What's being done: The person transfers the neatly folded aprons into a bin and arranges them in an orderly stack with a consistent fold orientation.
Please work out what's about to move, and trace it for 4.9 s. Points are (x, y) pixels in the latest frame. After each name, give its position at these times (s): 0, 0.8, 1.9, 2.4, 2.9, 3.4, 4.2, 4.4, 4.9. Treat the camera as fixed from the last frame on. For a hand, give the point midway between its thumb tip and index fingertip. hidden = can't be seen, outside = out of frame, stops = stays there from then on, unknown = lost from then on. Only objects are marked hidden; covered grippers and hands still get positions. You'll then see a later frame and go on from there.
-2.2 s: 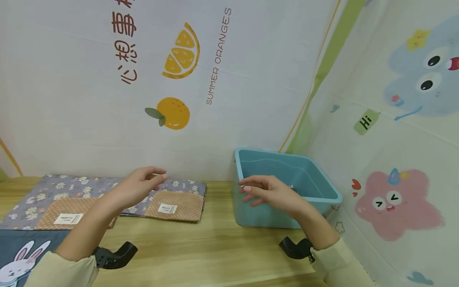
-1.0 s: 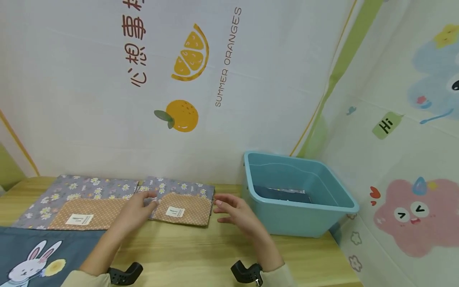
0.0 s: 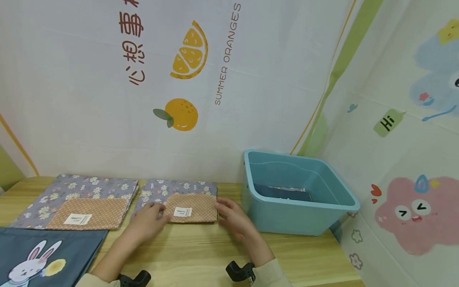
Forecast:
folded purple floral apron with orange pocket: (177, 201) (178, 201) (178, 208) (180, 211) (181, 213) (180, 214) (179, 216) stops
left hand: (165, 211) (148, 195) (141, 195) (142, 194) (137, 195) (142, 196) (144, 200) (143, 198) (142, 196)
right hand: (212, 203) (215, 202) (215, 205) (217, 203) (223, 202) (213, 204) stops

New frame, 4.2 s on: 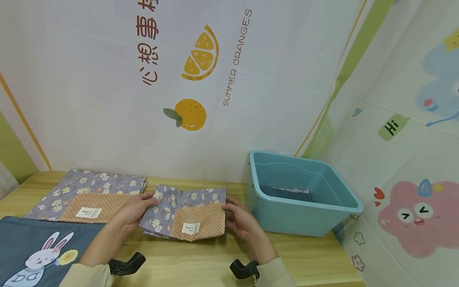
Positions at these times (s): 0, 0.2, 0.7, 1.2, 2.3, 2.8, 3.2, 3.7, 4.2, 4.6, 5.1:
folded purple floral apron with orange pocket: (186, 213) (185, 212) (183, 212) (189, 214) (240, 190) (272, 178) (289, 177) (302, 177) (305, 178) (303, 181) (303, 183)
left hand: (153, 196) (152, 195) (151, 192) (151, 192) (198, 163) (227, 156) (248, 157) (262, 161) (266, 163) stops
right hand: (219, 202) (218, 201) (216, 201) (228, 201) (284, 176) (308, 168) (321, 168) (331, 168) (333, 171) (330, 174) (329, 176)

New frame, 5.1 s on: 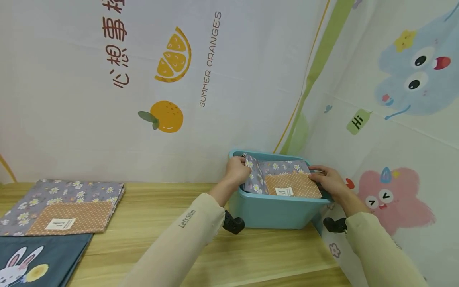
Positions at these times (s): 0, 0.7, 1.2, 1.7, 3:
folded purple floral apron with orange pocket: (280, 179) (281, 184) (269, 192) stops
left hand: (243, 164) (246, 163) (252, 160) (238, 174) (71, 209)
right hand: (305, 171) (305, 174) (299, 171) (281, 170) (183, 206)

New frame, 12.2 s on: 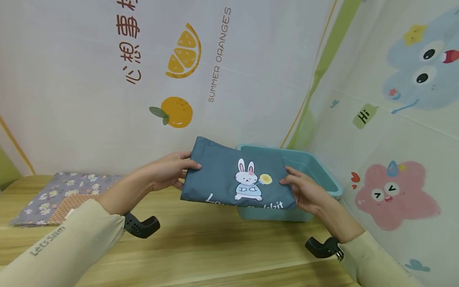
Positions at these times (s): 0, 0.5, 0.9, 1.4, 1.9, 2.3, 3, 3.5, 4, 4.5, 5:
folded dark blue apron with rabbit print: (240, 177) (264, 168) (279, 166) (288, 166) (288, 167) (287, 168) (284, 177) (278, 183) stops
left hand: (198, 161) (226, 154) (241, 153) (252, 155) (253, 156) (252, 156) (258, 162) (256, 156) (234, 173) (200, 184) (151, 187)
right hand: (280, 174) (298, 165) (308, 162) (314, 161) (313, 164) (312, 164) (313, 164) (305, 158) (284, 156) (247, 166) (216, 177)

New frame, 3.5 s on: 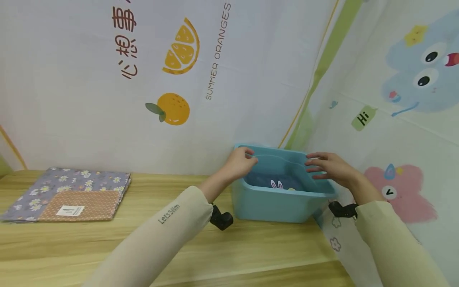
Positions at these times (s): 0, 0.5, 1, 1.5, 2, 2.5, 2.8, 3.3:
left hand: (253, 156) (230, 172) (195, 183) (145, 186) (129, 184) (75, 178) (57, 182) (31, 187)
right hand: (304, 159) (282, 157) (244, 166) (212, 177) (189, 176) (160, 174) (146, 179) (131, 190)

